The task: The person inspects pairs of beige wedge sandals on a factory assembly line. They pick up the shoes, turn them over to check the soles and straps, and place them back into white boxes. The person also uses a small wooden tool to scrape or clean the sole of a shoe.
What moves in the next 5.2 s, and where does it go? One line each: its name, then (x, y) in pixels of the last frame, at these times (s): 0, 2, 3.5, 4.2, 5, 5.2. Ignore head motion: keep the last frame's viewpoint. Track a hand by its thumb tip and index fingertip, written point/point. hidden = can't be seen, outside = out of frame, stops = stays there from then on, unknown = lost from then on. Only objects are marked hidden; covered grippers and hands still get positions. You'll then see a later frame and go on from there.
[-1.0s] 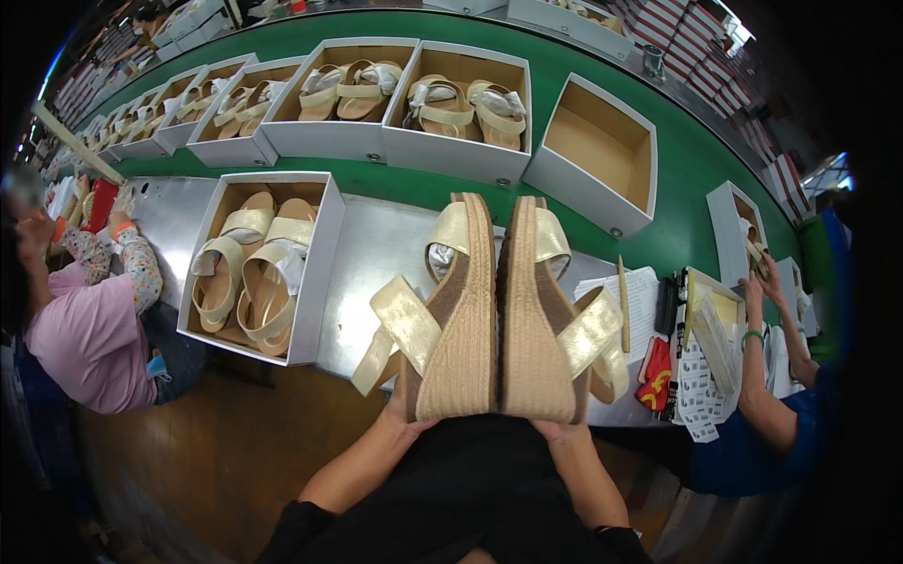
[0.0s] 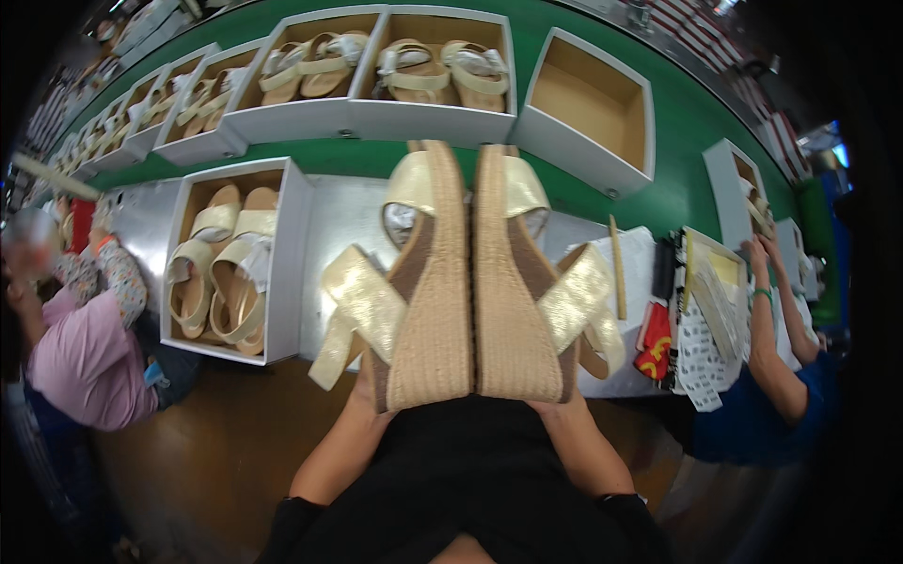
gold wedge sandal with hang tag: hidden (511, 270) (490, 198) (552, 227) (559, 252) (553, 254)
gold wedge sandal without tag: (533, 279) (647, 264) (603, 286) stops
tan wedge-shaped cleaning block: hidden hidden (594, 334) (613, 304) stops
right hand: (562, 318)/(512, 300) (646, 299)/(651, 254) (589, 340)/(616, 314) (593, 298)/(612, 257) (597, 301)/(616, 272) (594, 308)/(610, 276)

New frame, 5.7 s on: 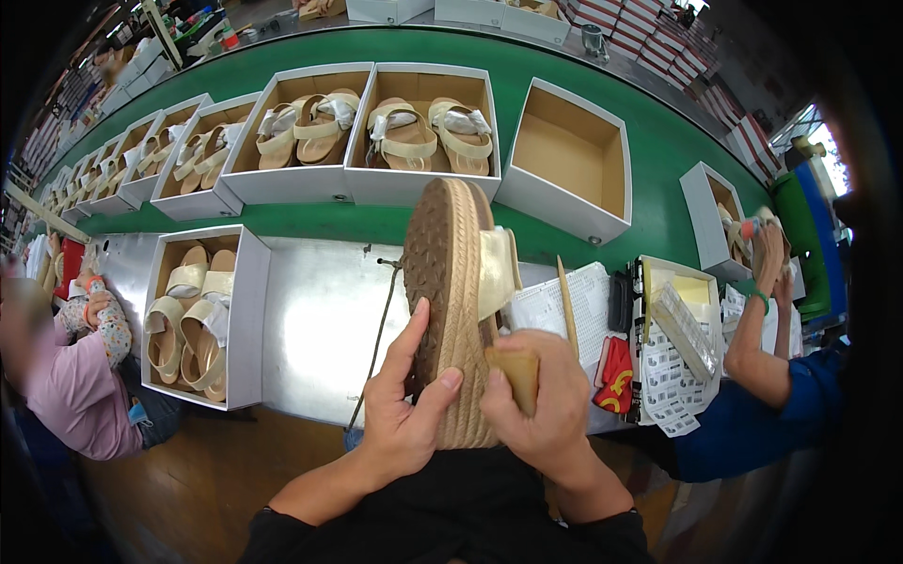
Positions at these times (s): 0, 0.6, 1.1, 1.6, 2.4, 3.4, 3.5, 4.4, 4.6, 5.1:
gold wedge sandal with hang tag: (456, 310) (443, 320) (373, 305) (388, 333) (370, 336) (392, 334) (391, 335) (399, 325) (401, 322) (365, 299)
tan wedge-shaped cleaning block: (516, 375) (564, 347) (558, 348) (556, 349) (461, 357) (488, 362) (564, 326) hidden hidden hidden
small metal nippers: hidden (539, 376) (539, 376) (539, 376) (539, 376) (539, 376) (539, 376) (556, 354) (555, 349) (491, 331)
left hand: (451, 373)/(420, 299) (419, 363)/(388, 297) (344, 370)/(313, 299) (368, 371)/(347, 312) (358, 379)/(330, 316) (380, 397)/(345, 326) (370, 384)/(338, 312) unknown
right hand: (496, 370)/(506, 342) (557, 353)/(578, 325) (549, 362)/(555, 353) (554, 359)/(573, 333) (446, 362)/(463, 317) (473, 357)/(512, 310) (563, 317)/(589, 280) (541, 371)/(558, 363) (547, 364)/(560, 361) (481, 351)/(508, 357)

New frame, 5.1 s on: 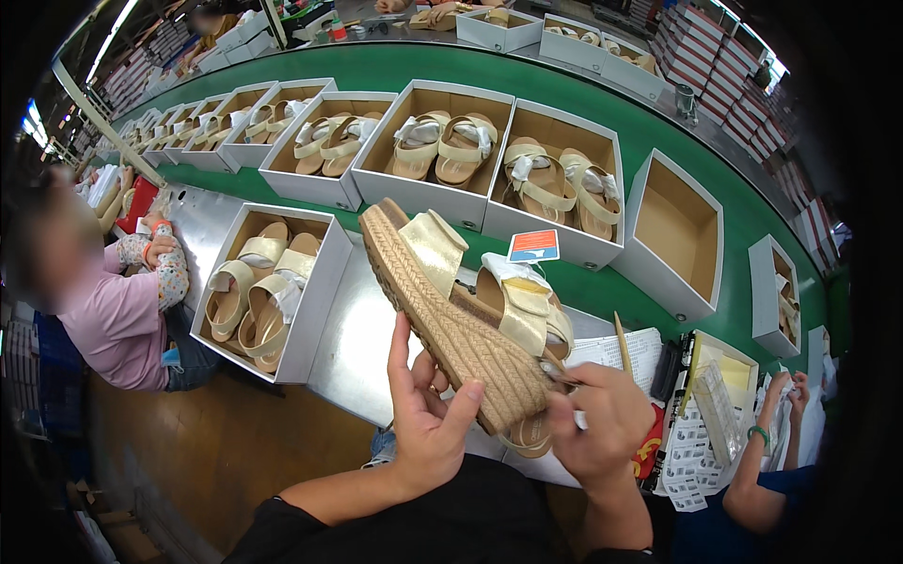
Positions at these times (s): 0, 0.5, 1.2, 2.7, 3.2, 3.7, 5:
gold wedge sandal with hang tag: (459, 317) (450, 323) (448, 299) (473, 336) (463, 364) (443, 382) (446, 354)
gold wedge sandal without tag: (536, 381) (536, 381) (536, 381) (554, 363) (573, 385) (549, 398) (556, 376)
small metal nippers: (560, 375) (526, 355) (587, 375) hidden hidden hidden hidden
left hand: (478, 383)/(399, 316) (497, 411)/(404, 337) (454, 366)/(380, 299) (445, 321)/(462, 322) (440, 345)/(493, 345) (449, 363)/(481, 354) (449, 368)/(429, 305)
right hand: (551, 391)/(572, 402) (516, 369)/(554, 388) (587, 383)/(611, 405) (570, 393)/(545, 375) (597, 413)/(563, 392) (529, 434)/(513, 406) (566, 394)/(599, 356)

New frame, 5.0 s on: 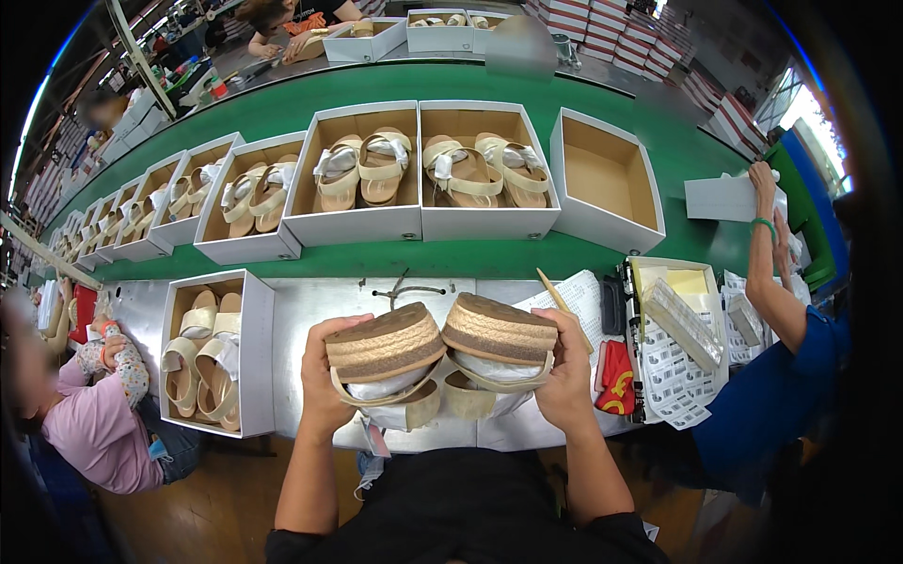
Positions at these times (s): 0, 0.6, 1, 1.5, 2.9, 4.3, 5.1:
gold wedge sandal with hang tag: (384, 360) (384, 346) (381, 347) (345, 353) (372, 519) (374, 521) (381, 517)
gold wedge sandal without tag: (498, 345) (495, 337) (494, 339) (437, 390) stops
tan wedge-shaped cleaning block: hidden hidden hidden hidden (427, 512) (442, 517) (450, 515)
left hand: (392, 371)/(352, 320) (388, 362)/(344, 316) (381, 361)/(337, 320) (347, 371)/(298, 325) (373, 517)/(372, 492) stops
right hand: (514, 359)/(533, 313) (516, 355)/(535, 316) (505, 358)/(530, 320) (468, 365)/(474, 334) (408, 523)/(395, 507) (422, 528)/(405, 512) (431, 528)/(417, 510)

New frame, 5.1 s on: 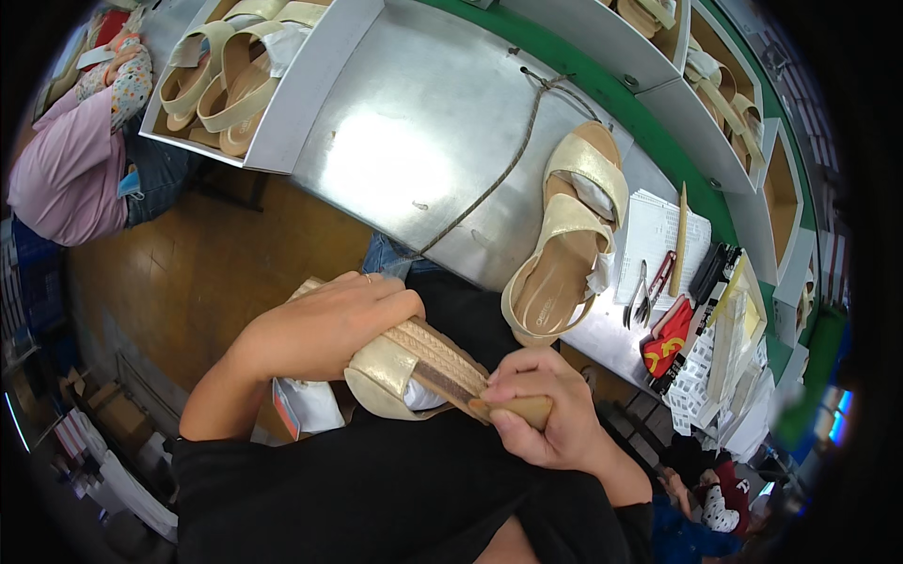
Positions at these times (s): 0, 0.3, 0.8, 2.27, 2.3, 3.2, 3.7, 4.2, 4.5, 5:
gold wedge sandal with hang tag: (398, 360) (385, 360) (520, 139) (555, 202) (549, 194) (568, 201) (559, 227) (528, 187) (522, 183) (467, 167)
tan wedge-shaped cleaning block: (516, 410) (602, 329) (608, 284) stops
small metal nippers: (636, 295) (636, 295) (629, 291) (680, 297) (695, 301) (668, 278) (702, 312) (655, 265) (641, 245) (675, 244)
left hand: (387, 365)/(410, 328) (367, 354)/(396, 310) (486, 141)/(489, 71) (508, 187)/(539, 116) (504, 189)/(535, 116) (526, 192)/(567, 124) (506, 218)/(550, 148) (487, 181)/(504, 110) (479, 178)/(500, 109) (434, 155)/(448, 97)
right hand: (480, 417)/(482, 387) (591, 333)/(634, 296) (617, 307)/(632, 304) (674, 302)/(717, 324) (682, 307)/(721, 331) (661, 291)/(712, 323) (701, 304)/(721, 331) (653, 279)/(695, 297) (641, 261)/(691, 286) (676, 245)/(701, 265)

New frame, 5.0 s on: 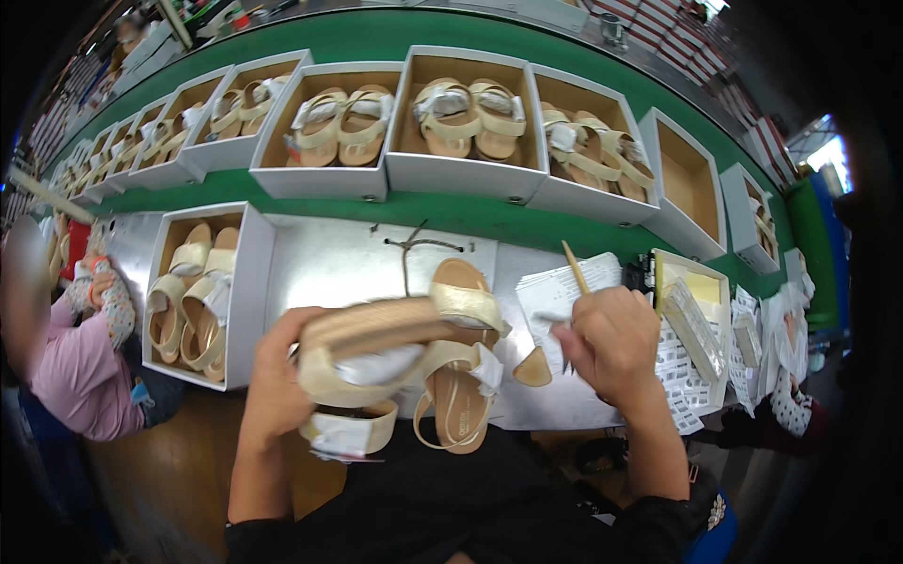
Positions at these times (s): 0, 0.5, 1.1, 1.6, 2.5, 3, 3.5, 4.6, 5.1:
gold wedge sandal with hang tag: (367, 360) (399, 359) (302, 288) (403, 284) (445, 239) (441, 256) (369, 300) (388, 382) (406, 394)
gold wedge sandal without tag: (460, 355) (469, 352) (499, 316) (561, 319) (533, 247) (521, 260) (487, 301) (466, 321) (466, 321)
tan wedge-shaped cleaning block: (532, 369) (532, 369) (532, 369) hidden hidden hidden hidden (586, 313) (476, 364)
small metal nippers: (556, 324) (554, 356) (554, 356) (554, 356) (554, 356) (554, 356) (554, 356) (554, 356) hidden
left hand: (344, 360)/(335, 318) (372, 354)/(383, 343) (319, 290)/(326, 260) (375, 312)/(364, 248) (399, 286)/(443, 269) (399, 299)/(441, 280) (288, 343)/(336, 308) (378, 355)/(366, 279) (416, 384)/(408, 295)
right hand: (547, 331)/(577, 332) (498, 371)/(486, 350) (549, 333)/(496, 282) (558, 330)/(564, 290) (539, 296)/(512, 272) (529, 310)/(502, 287) (502, 343)/(503, 325) (573, 337)/(614, 274) (457, 360)/(482, 345)

